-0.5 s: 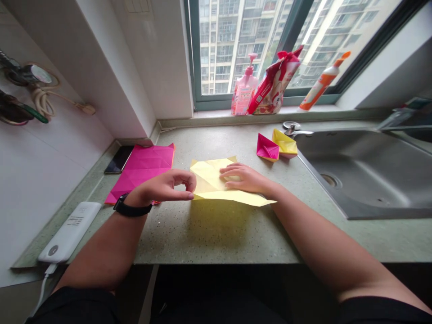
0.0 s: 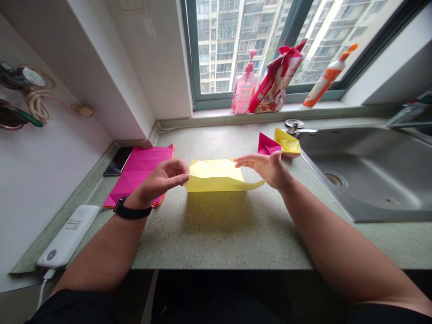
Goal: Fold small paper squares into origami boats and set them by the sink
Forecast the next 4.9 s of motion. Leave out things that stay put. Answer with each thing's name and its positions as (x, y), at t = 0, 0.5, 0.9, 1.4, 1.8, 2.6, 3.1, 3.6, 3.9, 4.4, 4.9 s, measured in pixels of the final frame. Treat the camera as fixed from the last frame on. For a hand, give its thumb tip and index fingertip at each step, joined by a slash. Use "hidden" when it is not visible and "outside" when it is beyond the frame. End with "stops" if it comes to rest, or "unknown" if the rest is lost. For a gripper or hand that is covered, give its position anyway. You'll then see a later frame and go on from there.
left hand: (193, 178)/(183, 179) (186, 164)/(185, 157) (200, 180)/(202, 164) (210, 189)/(210, 173) (213, 187)/(212, 176) (216, 186)/(210, 168) (210, 180)/(202, 165) (196, 175)/(196, 164) (216, 192)/(214, 173) (218, 194)/(218, 179) (212, 183)/(212, 183)

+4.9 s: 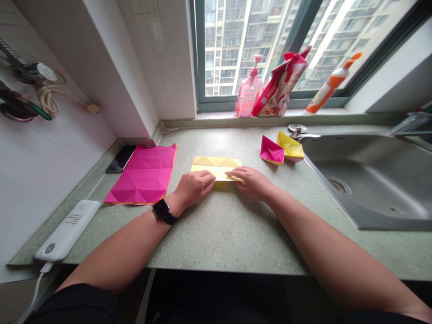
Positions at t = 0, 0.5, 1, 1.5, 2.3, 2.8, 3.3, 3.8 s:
left hand: (214, 184)/(214, 184) (208, 175)/(209, 177) (203, 179)/(206, 180) (205, 185)/(208, 186) (208, 186)/(219, 183) (213, 195)/(222, 188) (215, 198)/(221, 190) (220, 202)/(226, 188)
right hand: (234, 183)/(222, 177) (239, 176)/(229, 171) (235, 176)/(230, 177) (236, 179)/(233, 181) (234, 178)/(228, 167) (226, 189)/(220, 190) (232, 188)/(228, 191) (231, 183)/(226, 180)

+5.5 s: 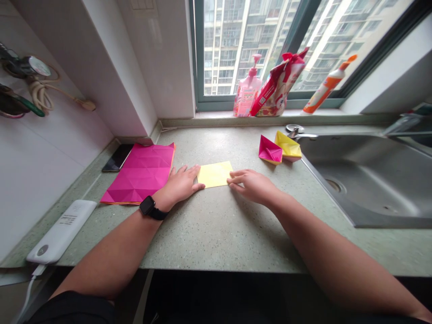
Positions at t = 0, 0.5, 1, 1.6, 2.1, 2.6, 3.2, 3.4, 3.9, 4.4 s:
pale yellow creased paper sheet: (215, 175) (215, 174) (222, 172) (200, 160) (209, 176) (215, 183) (216, 184) (213, 184) stops
left hand: (204, 186)/(202, 168) (199, 177)/(199, 166) (205, 176)/(208, 173) (209, 184)/(218, 173) (211, 198)/(219, 186) (211, 203)/(215, 203) (212, 208)/(217, 205) (211, 209)/(215, 206) (211, 209)/(214, 209) (210, 202)/(217, 195)
right hand: (231, 185)/(227, 186) (232, 181)/(232, 186) (230, 184)/(232, 190) (234, 173)/(229, 156) (230, 186)/(224, 189) (241, 191)/(234, 196) (241, 191)/(234, 194) (238, 190)/(231, 194) (234, 187)/(227, 184) (230, 182)/(222, 175)

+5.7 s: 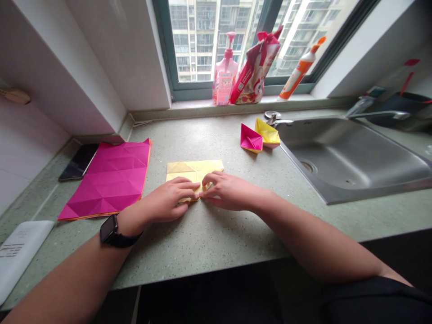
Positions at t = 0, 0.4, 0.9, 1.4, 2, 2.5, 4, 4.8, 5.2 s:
left hand: (190, 200)/(201, 204) (191, 203)/(200, 201) (194, 209)/(202, 204) (198, 212)/(207, 196) (198, 208)/(206, 200) (197, 206)/(205, 200) (163, 179)/(174, 171) (174, 191)/(180, 190) (172, 180)/(179, 183)
right hand: (205, 200)/(200, 201) (206, 200)/(203, 202) (223, 175)/(224, 181) (215, 170)/(213, 174) (217, 173)/(217, 179) (206, 185)/(199, 186) (206, 183)/(195, 175) (206, 181)/(196, 175) (203, 187)/(196, 175)

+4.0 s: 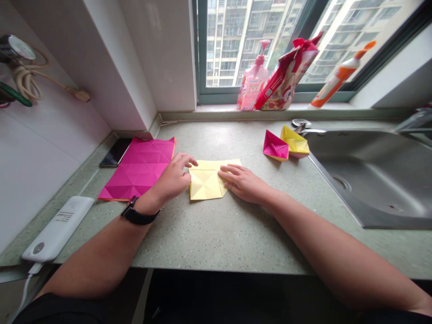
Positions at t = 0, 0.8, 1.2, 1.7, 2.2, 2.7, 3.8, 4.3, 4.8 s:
left hand: (185, 175)/(196, 169) (194, 188)/(200, 188) (194, 178)/(200, 181) (189, 182)/(203, 185) (198, 187)/(205, 191) (201, 192)/(211, 197) (207, 181)/(209, 175) (214, 202)/(220, 200) (215, 206)/(219, 201)
right hand: (224, 185)/(214, 176) (225, 184)/(215, 176) (221, 189)/(214, 176) (221, 196)/(214, 187) (224, 190)/(214, 184) (224, 195)/(218, 196) (222, 191)/(215, 191) stops

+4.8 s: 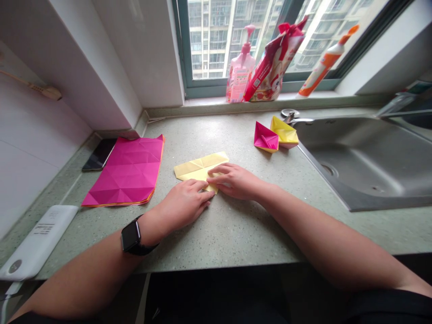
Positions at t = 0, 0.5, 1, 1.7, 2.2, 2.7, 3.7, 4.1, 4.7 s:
pale yellow creased paper sheet: (204, 171) (204, 171) (204, 171) (203, 170) (203, 170) (203, 172) (201, 172) (206, 171) (206, 180)
left hand: (207, 202)/(212, 197) (192, 193)/(192, 194) (182, 187)/(177, 192) (208, 210)/(212, 191) (200, 209)/(206, 192) (188, 193)/(182, 194) (212, 205)/(218, 196) (209, 200)/(207, 201) (196, 183)/(193, 184)
right hand: (214, 186)/(207, 187) (214, 186)/(206, 186) (215, 186)/(206, 186) (214, 186)/(205, 185) (214, 186)/(206, 186) (215, 186)/(205, 186) (209, 179)/(203, 174) (221, 171)/(213, 169) (213, 196)/(204, 200)

